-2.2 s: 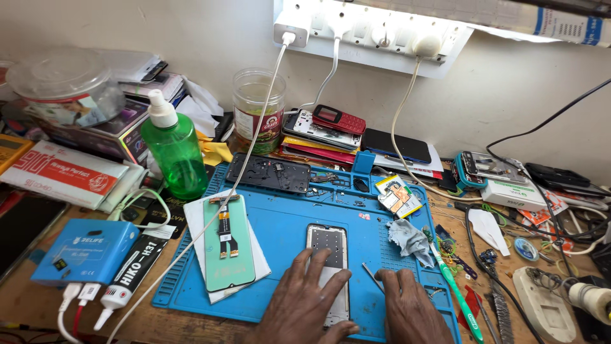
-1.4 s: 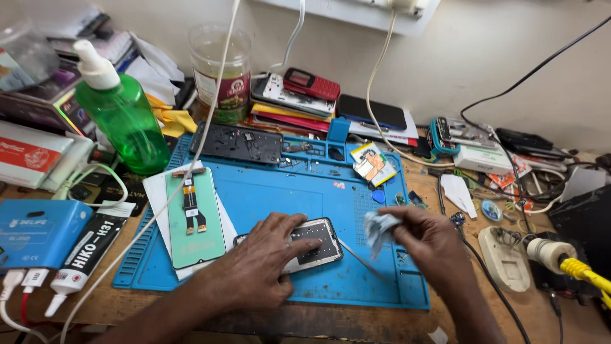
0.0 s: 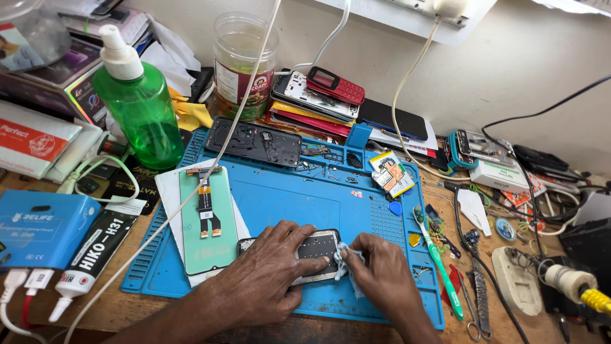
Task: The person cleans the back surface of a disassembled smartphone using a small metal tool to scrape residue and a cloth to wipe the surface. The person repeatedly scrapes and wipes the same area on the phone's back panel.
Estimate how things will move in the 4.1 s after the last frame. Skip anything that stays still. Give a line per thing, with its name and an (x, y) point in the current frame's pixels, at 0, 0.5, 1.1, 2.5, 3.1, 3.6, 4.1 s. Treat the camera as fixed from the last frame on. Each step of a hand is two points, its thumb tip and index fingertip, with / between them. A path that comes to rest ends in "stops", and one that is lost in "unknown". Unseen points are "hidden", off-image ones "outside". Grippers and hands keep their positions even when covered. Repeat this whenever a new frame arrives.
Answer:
disassembled smartphone frame: (291, 259) (294, 263) (300, 256) hidden (311, 280) (315, 284) (315, 284)
light blue wiping cloth: (347, 263) (343, 248) (409, 228) stops
thin metal scraping tool: (380, 272) (380, 272) (380, 272) (405, 283) (413, 285) (392, 245) (382, 243)
left hand: (293, 292)/(323, 263) (294, 293)/(325, 262) (303, 284)/(328, 248) (317, 263)/(328, 228) (322, 312)/(327, 271) (235, 288)/(238, 281) (209, 229)/(188, 171)
right hand: (341, 242)/(349, 250) (336, 237)/(345, 238) (413, 266)/(410, 241) (420, 319)/(412, 312) (388, 268)/(382, 254) (374, 246)/(369, 238) (361, 247)/(356, 240)

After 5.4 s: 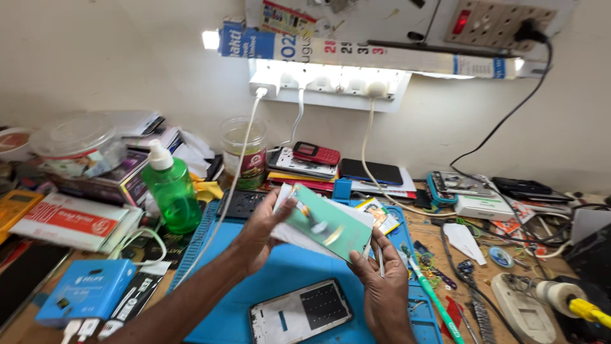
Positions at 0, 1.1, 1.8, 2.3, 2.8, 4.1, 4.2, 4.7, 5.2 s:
disassembled smartphone frame: (300, 313) (300, 313) (308, 308) (312, 302) (316, 307) (313, 312) (313, 313) (311, 303) (311, 306)
thin metal scraping tool: (381, 261) hidden (442, 205) (397, 310) (394, 318) (375, 302) (376, 304) (380, 303) (386, 290)
green-backed phone screen with white sheet: (325, 223) (409, 171) (377, 164) stops
left hand: (290, 202)/(300, 194) (314, 226)/(308, 204) (320, 327)/(325, 271) (313, 319)/(322, 289) (323, 317)/(311, 292) (318, 318)/(304, 297) (317, 318)/(304, 297) (317, 314)/(301, 300) (314, 315)/(308, 302)
right hand: (354, 252)/(371, 227) (438, 183)/(447, 177) (428, 193)/(415, 185) (375, 304)/(372, 293) (367, 310)/(369, 301) (359, 299)/(358, 292) (359, 299)/(358, 293) (365, 302)/(364, 296) (367, 301)/(365, 296)

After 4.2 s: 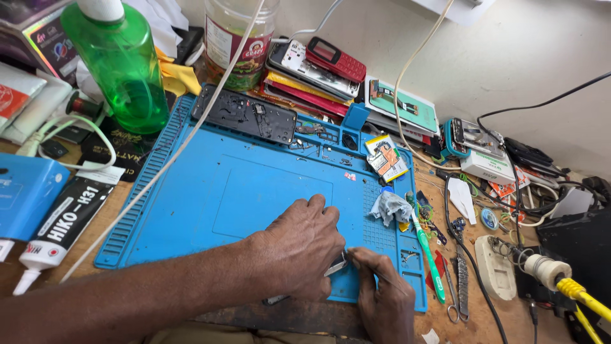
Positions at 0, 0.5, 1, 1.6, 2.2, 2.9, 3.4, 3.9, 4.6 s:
disassembled smartphone frame: (301, 266) (300, 255) (301, 259) (303, 259) (302, 256) (303, 254) (307, 253) stops
thin metal scraping tool: (378, 272) (382, 271) (392, 259) (382, 281) (380, 274) (375, 276) (384, 264) (390, 267) (384, 276)
left hand: (313, 280)/(298, 251) (314, 275)/(297, 256) (310, 277)/(305, 259) (315, 275)/(310, 252) (314, 276)/(307, 247) (314, 280)/(310, 251) (313, 276)/(309, 250) (311, 279)/(311, 250) (313, 275)/(307, 254)
right hand: (358, 262)/(360, 257) (365, 266)/(365, 260) (366, 265)/(365, 259) (363, 269)/(366, 264) (360, 266)/(363, 259) (360, 264)/(363, 258) (365, 264)/(366, 260) (363, 270)/(362, 266) (364, 274)/(367, 268)

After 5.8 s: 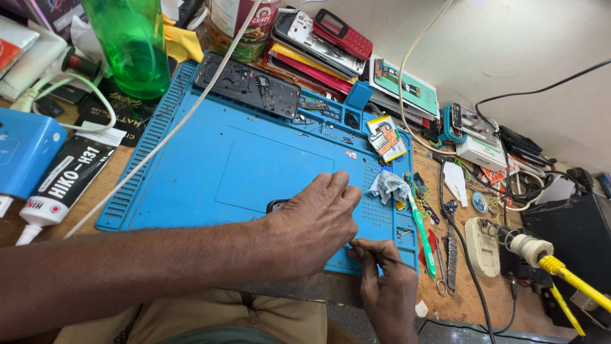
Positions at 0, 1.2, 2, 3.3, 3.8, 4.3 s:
disassembled smartphone frame: (308, 224) (304, 225) (305, 229) (279, 158) (241, 131) (254, 121)
thin metal scraping tool: (382, 255) (382, 258) (380, 270) (443, 277) (379, 259) (379, 259)
left hand: (313, 249)/(308, 226) (307, 252)/(311, 229) (314, 252)/(313, 234) (290, 200)/(297, 176) (276, 128)/(307, 72) (257, 86)/(293, 72)
right hand: (360, 249)/(360, 244) (360, 254)/(360, 250) (357, 258)/(357, 253) (410, 257)/(421, 253) (307, 253)/(303, 233) (340, 180)/(338, 172)

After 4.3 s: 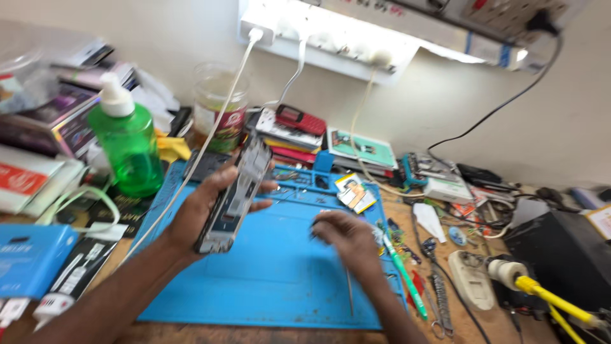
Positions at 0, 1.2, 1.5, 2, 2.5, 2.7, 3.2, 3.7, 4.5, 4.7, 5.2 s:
disassembled smartphone frame: (234, 196) (261, 256) stops
light blue wiping cloth: (374, 236) (310, 248) (315, 242) (315, 246) (315, 248) (323, 248) (318, 237) (305, 233) (339, 247) (336, 263) (316, 262)
left hand: (231, 173)/(258, 156) (283, 279)/(293, 249) (282, 279)/(292, 248) (282, 279)/(290, 248) (281, 278)/(287, 250) (282, 280)/(289, 252) (281, 278)/(289, 247) (279, 279)/(287, 251) (282, 278)/(291, 249) (282, 280)/(292, 248) (283, 284)/(291, 248)
right hand: (316, 228)/(313, 222) (313, 251)/(319, 252) (327, 237)/(328, 235) (315, 270)/(303, 253) (309, 285)/(306, 259) (337, 249)/(334, 237) (307, 244)/(311, 242) (299, 234)/(307, 238) (342, 256)/(346, 253) (338, 261)/(333, 250) (323, 275)/(309, 261)

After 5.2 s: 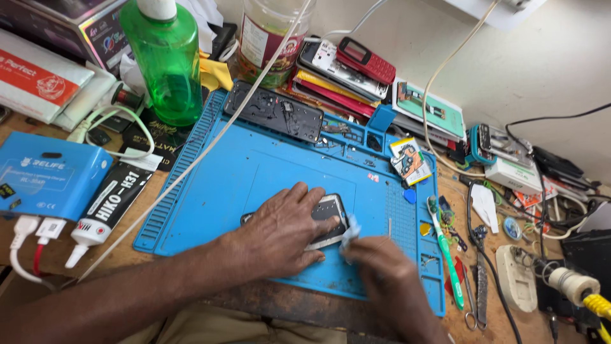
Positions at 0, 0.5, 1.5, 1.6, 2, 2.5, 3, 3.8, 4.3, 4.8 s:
disassembled smartphone frame: (298, 226) (297, 238) (294, 238) (293, 241) (297, 238) (296, 236) (297, 240) (273, 270) stops
light blue wiping cloth: (350, 234) (321, 237) (323, 324) (371, 275) (356, 240) (340, 212) (343, 211) (307, 190) (273, 171) outside
left hand: (321, 262)/(336, 222) (313, 238)/(334, 205) (311, 232)/(332, 204) (314, 235)/(332, 203) (308, 269)/(318, 209) (306, 267)/(311, 209) (306, 268)/(313, 215) (297, 202)/(295, 193) (216, 180)/(203, 130) (184, 25)/outside
right hand: (364, 258)/(353, 241) (334, 270)/(319, 249) (346, 293)/(342, 281) (399, 270)/(395, 258) (358, 238)/(362, 223) (341, 206)/(346, 206) (337, 199)/(341, 196) (344, 179)/(341, 164) (286, 139)/(293, 148) outside

